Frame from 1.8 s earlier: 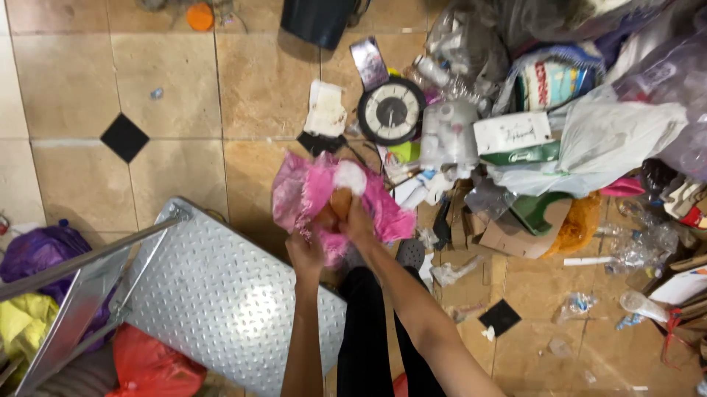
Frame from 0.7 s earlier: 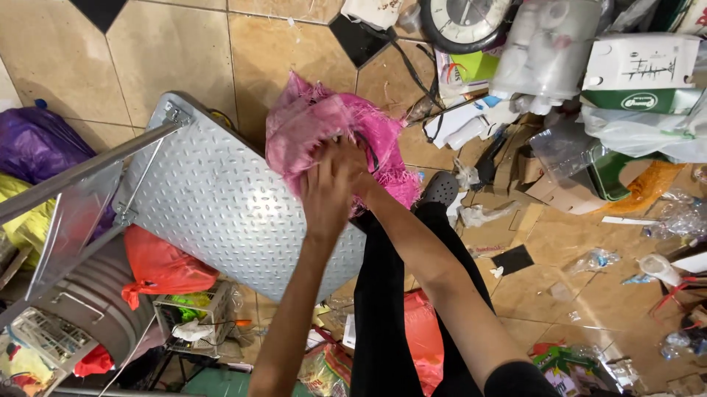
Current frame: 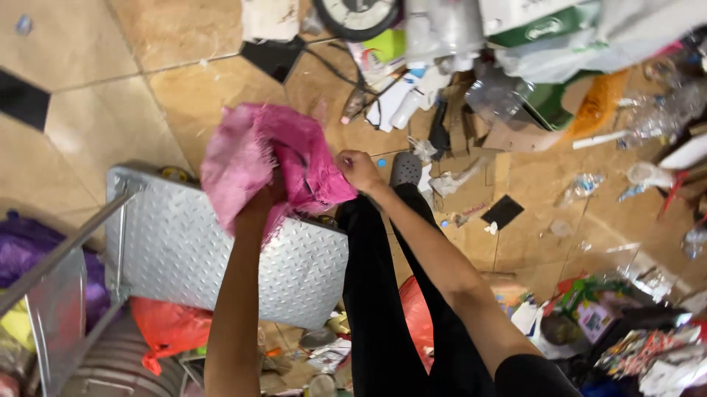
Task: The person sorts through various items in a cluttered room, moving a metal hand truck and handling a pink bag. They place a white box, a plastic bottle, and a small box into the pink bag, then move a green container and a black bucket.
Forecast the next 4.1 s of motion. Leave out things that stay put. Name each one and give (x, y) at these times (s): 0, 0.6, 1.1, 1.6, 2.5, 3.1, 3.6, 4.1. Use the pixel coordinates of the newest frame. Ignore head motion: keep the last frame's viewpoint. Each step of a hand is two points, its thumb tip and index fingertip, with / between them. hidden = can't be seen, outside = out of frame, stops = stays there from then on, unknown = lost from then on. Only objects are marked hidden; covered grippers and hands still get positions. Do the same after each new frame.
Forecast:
pink woven sack: (274, 163) (317, 149) (323, 146) (336, 150) (320, 155) (288, 170) (264, 158) (243, 180)
clear plastic tub of white bottles: (444, 28) (444, 28) (444, 28) (444, 28) (473, 80) (326, 135) (272, 166) (238, 201)
left hand: (278, 167)/(250, 144) (293, 181)/(278, 152) (260, 189)/(255, 177) (262, 202)/(229, 177) (255, 198)/(254, 193) (256, 168)/(257, 167) (210, 210)/(203, 200) (241, 237)/(230, 230)
right hand: (333, 164)/(336, 162) (404, 143)/(402, 139) (412, 157)/(412, 144) (454, 53)/(444, 63) (457, 130)/(462, 123) (337, 200)/(343, 188) (303, 222)/(302, 217) (274, 223)/(273, 216)

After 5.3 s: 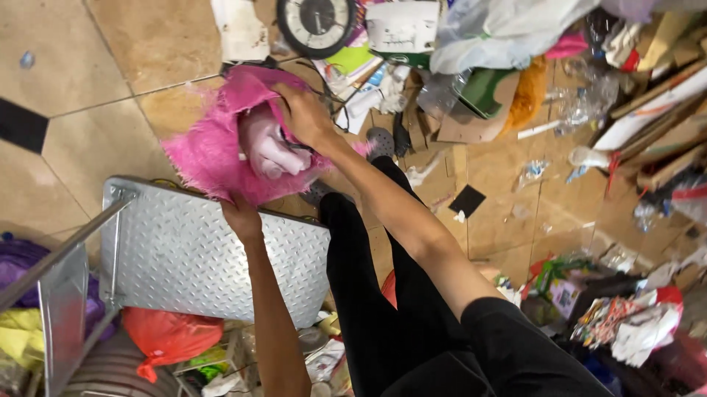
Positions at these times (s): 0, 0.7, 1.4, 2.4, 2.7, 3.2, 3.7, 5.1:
pink woven sack: (249, 141) (274, 113) (291, 96) (299, 94) (297, 104) (135, 309) (144, 341) hidden
clear plastic tub of white bottles: (274, 143) (274, 143) (274, 143) (307, 96) (316, 95) (174, 244) (169, 320) hidden
green plastic container: (483, 92) (483, 92) (485, 96) (485, 13) (413, 57) (231, 165) (148, 294) (259, 299)
left hand: (234, 190)/(227, 183) (266, 156)/(256, 150) (279, 136)/(267, 133) (264, 152)/(250, 142) (260, 182)/(257, 170) outside (185, 369)/(186, 362) unknown
right hand: (280, 101)/(277, 87) (472, 96)/(456, 109) (475, 120)/(472, 120) (484, 79)/(484, 73) (432, 119)/(429, 109) (316, 200)/(311, 184) (214, 275)/(213, 265) (278, 277)/(275, 260)

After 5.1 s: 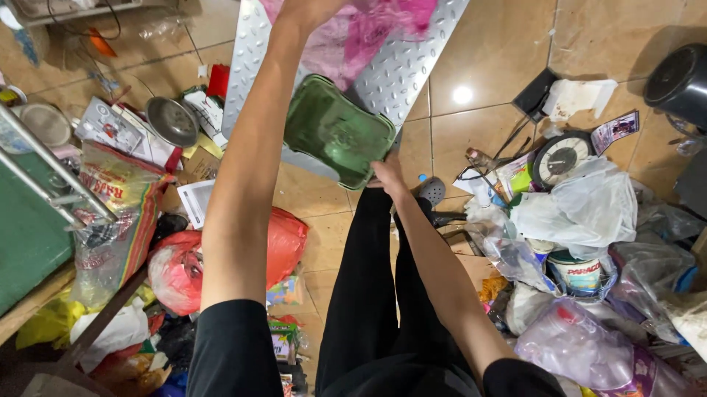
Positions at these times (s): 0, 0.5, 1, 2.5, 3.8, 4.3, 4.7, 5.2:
pink woven sack: hidden (372, 38) (361, 33) outside stops
green plastic container: (337, 132) (321, 132) stops
right hand: (372, 162)/(383, 151) (404, 70)/(457, 46) (465, 21)/(475, 23) (407, 330)/(411, 339) (494, 315)/(496, 317) (549, 288)/(555, 288) (616, 244)/(630, 249) (600, 205)/(611, 209)

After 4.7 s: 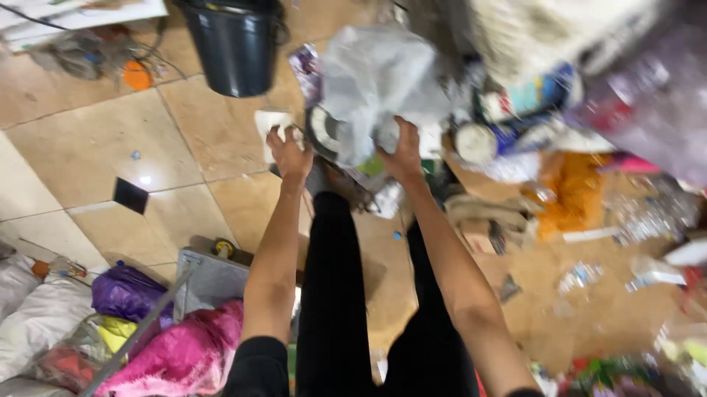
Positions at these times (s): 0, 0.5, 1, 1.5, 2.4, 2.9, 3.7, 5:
black bucket: (234, 46) (234, 46) (255, 128) (276, 125) (307, 166) (310, 151) (313, 154) (283, 372)
white plastic bag: (381, 88) (374, 79) (403, 127) (309, 86) (323, 134) (320, 119) (297, 159) (280, 375)
left hand: (310, 147)/(292, 128) (252, 40)/(231, 17) (233, 137)/(219, 115) (273, 135)/(257, 109) (278, 182)/(259, 159) (282, 181)/(261, 155) (269, 192)/(244, 174) (316, 389)/(308, 390)
right hand: (378, 151)/(393, 120) (366, 115)/(375, 94) (435, 149)/(447, 140) (304, 135)/(304, 113) (386, 171)/(404, 169) (300, 150)/(307, 146) (344, 152)/(360, 136) (285, 373)/(279, 362)

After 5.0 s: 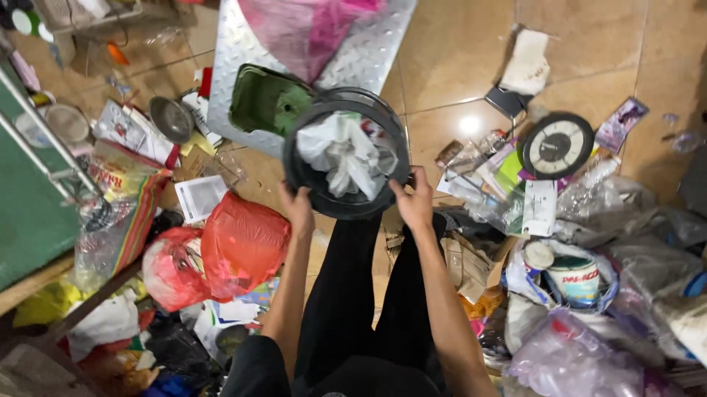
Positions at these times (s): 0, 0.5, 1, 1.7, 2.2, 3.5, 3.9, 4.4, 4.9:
black bucket: (347, 154) (257, 110) (273, 116) stops
white plastic bag: (345, 152) (256, 109) (249, 111) (249, 111) (249, 111) (249, 111) (249, 111) (249, 111) hidden
round black-rimmed wall clock: (556, 146) (556, 146) (556, 146) (556, 146) (556, 146) (539, 150) (559, 124) (422, 154) (248, 119)
white and green paper box: (539, 207) (539, 207) (539, 207) (539, 207) (539, 207) (513, 200) (537, 243) (544, 228) (417, 126)
clear plastic sleeve: (486, 198) (486, 198) (486, 198) (486, 198) (486, 198) (483, 197) (505, 221) (536, 199) (444, 105)
left hand: (306, 188)/(295, 175) (250, 153)/(236, 149) (323, 157)/(309, 129) (493, 217)/(514, 191) (495, 152)/(501, 139) (556, 146)/(561, 135) (539, 144)/(539, 124) (397, 199)/(384, 184) (246, 177)/(231, 171)
right hand: (392, 182)/(405, 172) (305, 123)/(308, 92) (366, 147)/(386, 124) (509, 243)/(539, 251) (530, 224)/(554, 232) (514, 221)/(518, 216) (528, 263)/(539, 260) (524, 245)/(535, 242) (406, 165)/(419, 155)

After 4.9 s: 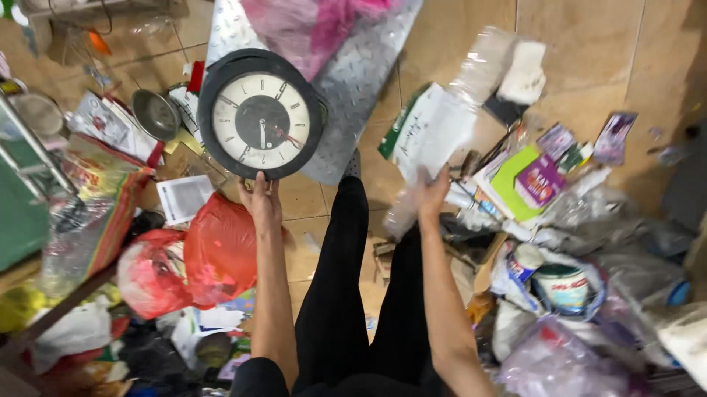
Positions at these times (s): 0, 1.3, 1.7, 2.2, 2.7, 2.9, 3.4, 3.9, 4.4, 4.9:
white and green paper box: (429, 130) (516, 255) (547, 250) stops
clear plastic sleeve: (458, 110) (519, 233) (563, 271) hidden hidden hidden hidden hidden hidden hidden
left hand: (260, 174)/(243, 168) (490, 255)/(498, 233) (496, 259)/(510, 243) (523, 335)/(555, 323) outside outside outside (400, 342)/(433, 332) (378, 364)/(406, 353) outside
right hand: (422, 167)/(434, 157) (517, 275)/(532, 278) (488, 307)/(495, 312) (507, 370)/(515, 386) outside outside outside outside outside outside

